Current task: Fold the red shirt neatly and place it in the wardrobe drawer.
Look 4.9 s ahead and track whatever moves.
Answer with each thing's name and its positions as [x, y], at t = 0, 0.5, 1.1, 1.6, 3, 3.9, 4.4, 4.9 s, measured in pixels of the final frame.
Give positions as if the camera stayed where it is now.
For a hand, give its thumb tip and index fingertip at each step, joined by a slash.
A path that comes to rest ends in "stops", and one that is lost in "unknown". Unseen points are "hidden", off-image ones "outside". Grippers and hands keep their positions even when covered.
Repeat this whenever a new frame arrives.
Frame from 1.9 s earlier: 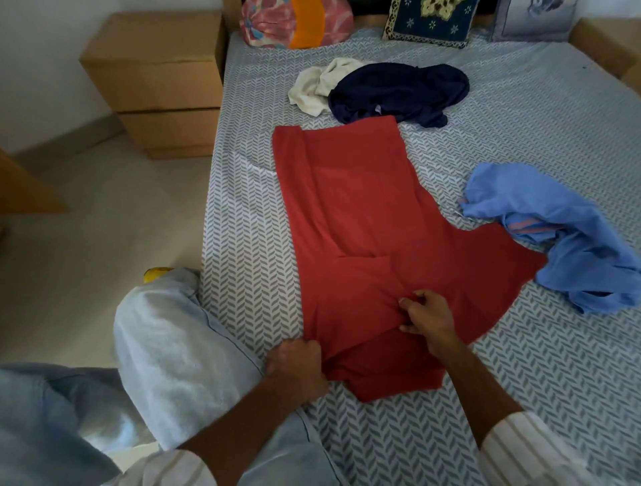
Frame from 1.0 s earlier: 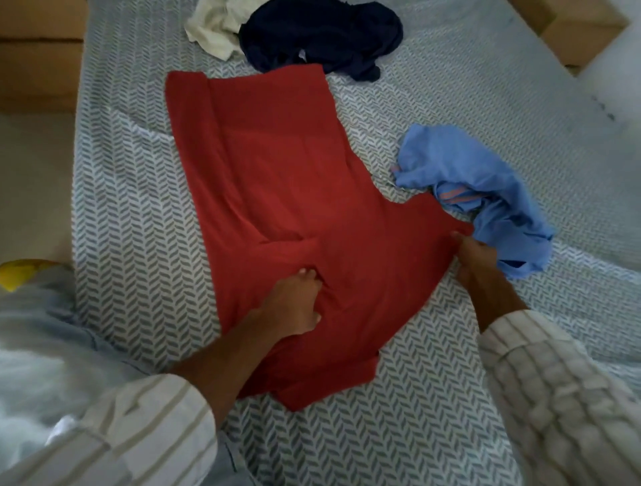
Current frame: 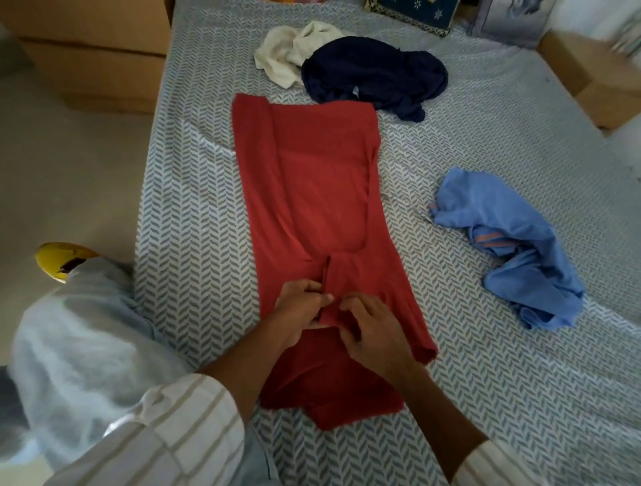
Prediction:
red polo shirt: [325, 251] [324, 251] [317, 249] [315, 249] [321, 232] [318, 229] [317, 223] [321, 248]
left hand: [335, 297]/[328, 289] [324, 313]/[321, 304] [296, 325]/[290, 302] [292, 325]/[282, 303] [344, 255]/[333, 256] [339, 252]/[326, 255] [340, 251]/[326, 253] [306, 248]/[303, 234]
right hand: [344, 331]/[342, 308] [363, 338]/[357, 309] [364, 354]/[354, 320] [422, 356]/[413, 331] [352, 139]/[354, 136] [304, 124]/[304, 122] [313, 164]/[311, 152] [337, 319]/[345, 277]

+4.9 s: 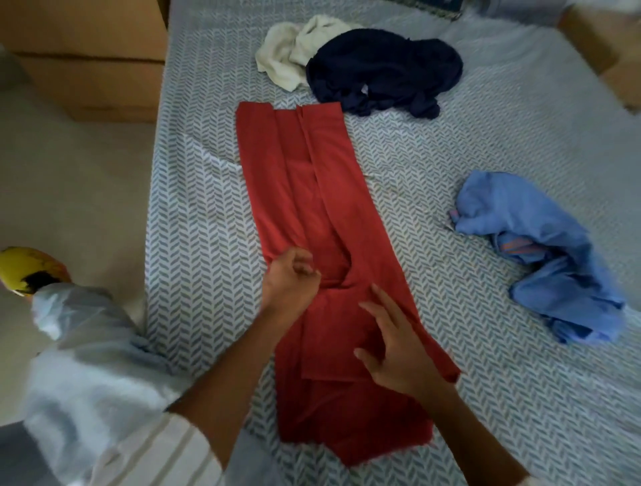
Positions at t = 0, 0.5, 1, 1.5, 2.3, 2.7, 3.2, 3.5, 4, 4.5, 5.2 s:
red polo shirt: [335, 271] [335, 284] [333, 279] [338, 282] [331, 270] [328, 258] [326, 252] [323, 249] [316, 222] [323, 246] [331, 264]
left hand: [320, 272]/[315, 256] [326, 381]/[305, 361] [314, 424]/[300, 371] [293, 434]/[295, 384] [255, 228]/[249, 226] [251, 118]/[243, 128] [244, 103]/[240, 99] [257, 114]/[248, 98] [266, 107]/[259, 99] [270, 190]/[261, 186] [301, 222]/[291, 212]
right hand: [356, 347]/[362, 301] [392, 377]/[388, 368] [425, 388]/[417, 341] [452, 387]/[435, 361] [364, 201]/[364, 193] [330, 122]/[333, 121] [332, 101]/[333, 103] [330, 106]/[331, 104] [342, 107]/[344, 102] [379, 187]/[371, 172] [365, 217]/[367, 207]

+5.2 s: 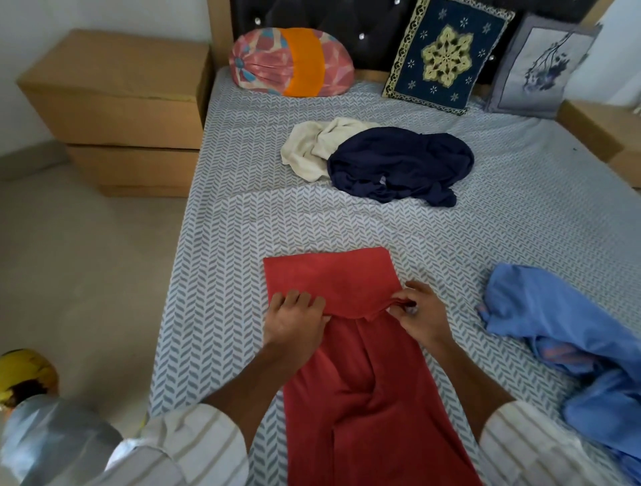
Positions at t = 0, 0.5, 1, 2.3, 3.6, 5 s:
red polo shirt: [356, 371] [357, 371] [357, 373] [386, 463] outside [355, 352]
left hand: [324, 322]/[314, 312] [331, 339]/[318, 328] [275, 266]/[260, 269] [301, 419]/[303, 411] [306, 391]/[298, 408] [284, 398]/[279, 346]
right hand: [390, 315]/[392, 304] [375, 327]/[380, 314] [379, 261]/[379, 266] [466, 377]/[464, 365] [424, 368]/[428, 383] [433, 382]/[418, 331]

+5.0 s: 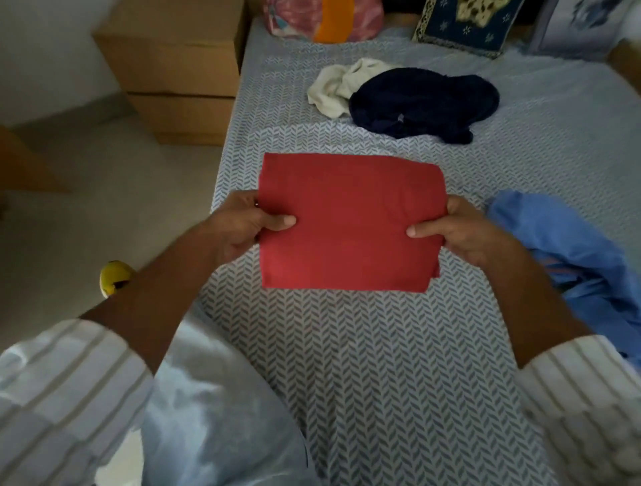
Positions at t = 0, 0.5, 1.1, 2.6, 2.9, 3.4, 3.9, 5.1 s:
red polo shirt: [351, 222] [325, 268] [318, 301] [320, 302] [320, 304] [322, 298] [282, 254] outside
left hand: [292, 228]/[292, 208] [262, 290]/[262, 283] [233, 359]/[260, 343] [235, 312]/[236, 306] [268, 276]/[253, 287] [278, 269]/[279, 264] [208, 230]/[219, 214] outside
right hand: [406, 236]/[401, 206] [370, 300]/[374, 281] [386, 376]/[362, 338] [389, 329]/[395, 324] [363, 282]/[372, 284] [355, 275]/[359, 267] [331, 235]/[330, 212] outside

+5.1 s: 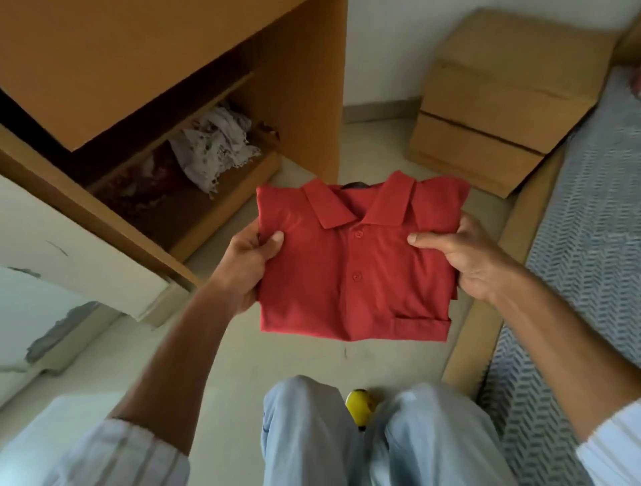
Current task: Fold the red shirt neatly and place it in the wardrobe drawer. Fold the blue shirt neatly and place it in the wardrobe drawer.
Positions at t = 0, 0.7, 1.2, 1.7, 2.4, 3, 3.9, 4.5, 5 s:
red polo shirt: [358, 263] outside outside outside outside outside outside hidden hidden
left hand: [283, 237]/[292, 224] outside outside outside outside outside/[13, 1] outside outside outside/[639, 470]
right hand: [405, 244]/[410, 219] outside outside outside outside outside outside outside outside

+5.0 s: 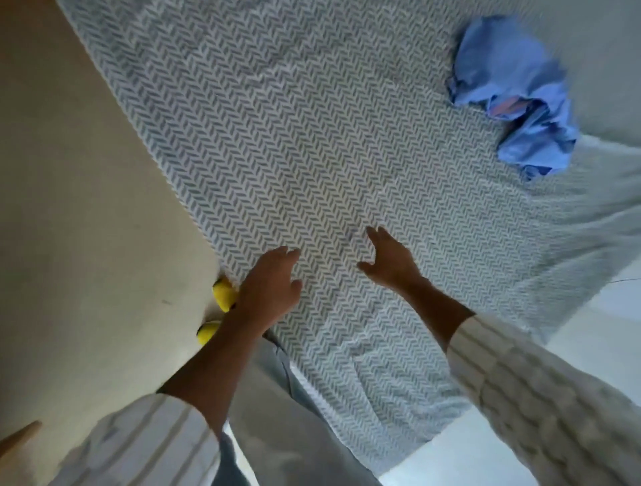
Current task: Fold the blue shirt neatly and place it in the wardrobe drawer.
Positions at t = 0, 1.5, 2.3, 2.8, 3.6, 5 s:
light blue shirt: [521, 97] [540, 106] [463, 177] [360, 186] [364, 173] [396, 96]
left hand: [301, 279]/[295, 246] [443, 238]/[454, 205] [424, 217]/[427, 214] [393, 225]/[371, 223] [347, 214]/[315, 220] [551, 1]/[576, 23]
right hand: [359, 264]/[372, 226] [526, 164]/[560, 138] [428, 222]/[421, 217] [416, 189]/[418, 200] [485, 140]/[483, 157] [412, 150]/[421, 116]

